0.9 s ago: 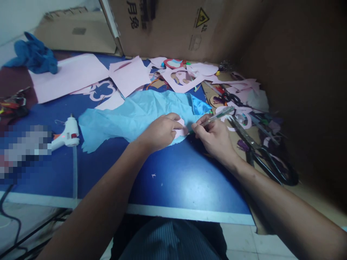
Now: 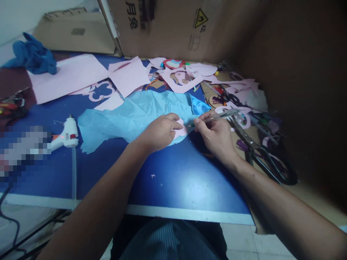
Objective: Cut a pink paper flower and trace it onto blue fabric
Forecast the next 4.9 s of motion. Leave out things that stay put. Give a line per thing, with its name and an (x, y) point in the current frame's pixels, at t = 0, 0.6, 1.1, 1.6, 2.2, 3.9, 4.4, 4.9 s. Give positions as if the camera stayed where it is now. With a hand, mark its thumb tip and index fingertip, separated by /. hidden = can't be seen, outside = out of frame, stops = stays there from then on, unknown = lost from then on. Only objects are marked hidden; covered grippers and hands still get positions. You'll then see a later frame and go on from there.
clear pen with green tip: (213, 118) (207, 121) (209, 120) (211, 119) (212, 119) (205, 125) stops
right hand: (195, 119)/(198, 126) (191, 121)/(193, 125) (193, 121)/(195, 126) (194, 121)/(196, 126) (195, 122)/(197, 130) (187, 128)/(190, 134) (185, 129)/(189, 136) (186, 129)/(189, 133)

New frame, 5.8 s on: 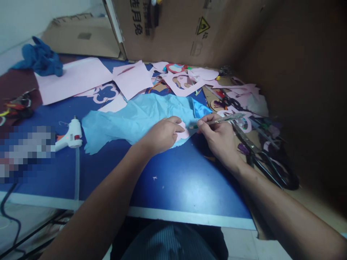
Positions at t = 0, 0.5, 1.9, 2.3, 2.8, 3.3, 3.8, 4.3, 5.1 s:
clear pen with green tip: (215, 121) (212, 112) (203, 111) (203, 111) (202, 111) (204, 111) (206, 112) stops
right hand: (198, 121)/(200, 127) (194, 114)/(196, 120) (190, 112)/(189, 122) (190, 112)/(190, 121) (190, 112)/(190, 119) (191, 112)/(191, 119) (192, 113)/(192, 118) (194, 114)/(194, 120) (194, 115)/(193, 122)

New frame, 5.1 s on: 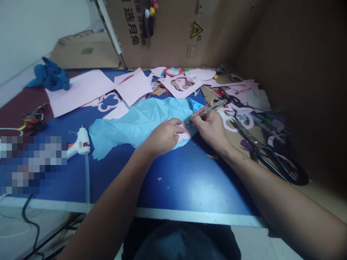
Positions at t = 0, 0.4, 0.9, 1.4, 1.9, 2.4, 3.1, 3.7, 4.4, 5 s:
clear pen with green tip: (205, 112) (207, 113) (206, 113) (207, 113) (208, 114) (200, 132) (192, 133) (192, 134) (193, 132) (199, 99)
left hand: (176, 136)/(187, 136) (176, 136)/(188, 136) (176, 136)/(188, 136) (176, 135)/(188, 136) (176, 136)/(189, 136) (177, 136)/(187, 138) (178, 136)/(187, 138) (175, 139)/(181, 138) (179, 142)/(182, 138) (178, 144)/(181, 138)
right hand: (193, 116)/(194, 122) (194, 117)/(194, 121) (195, 119)/(194, 122) (195, 120)/(195, 123) (196, 119)/(197, 124) (190, 124)/(188, 125) (189, 133)/(185, 129) (189, 132)/(185, 129) (187, 132)/(186, 130) (180, 107)/(187, 119)

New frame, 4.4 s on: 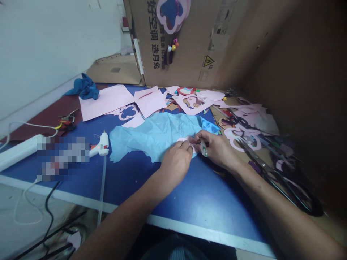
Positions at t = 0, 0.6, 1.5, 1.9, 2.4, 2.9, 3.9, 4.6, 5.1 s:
clear pen with green tip: (203, 147) (210, 119) (198, 127) stops
right hand: (197, 146)/(196, 144) (193, 124)/(198, 134) (185, 130)/(188, 137) (184, 131)/(185, 137) (185, 131)/(186, 137) (186, 130)/(188, 137) stops

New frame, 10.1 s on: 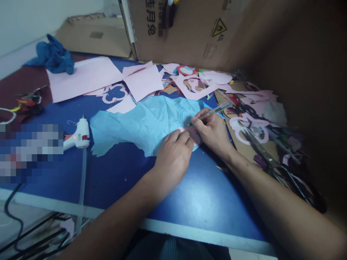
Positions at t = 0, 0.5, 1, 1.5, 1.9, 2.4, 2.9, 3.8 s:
clear pen with green tip: (208, 114) (211, 113) (214, 113) stops

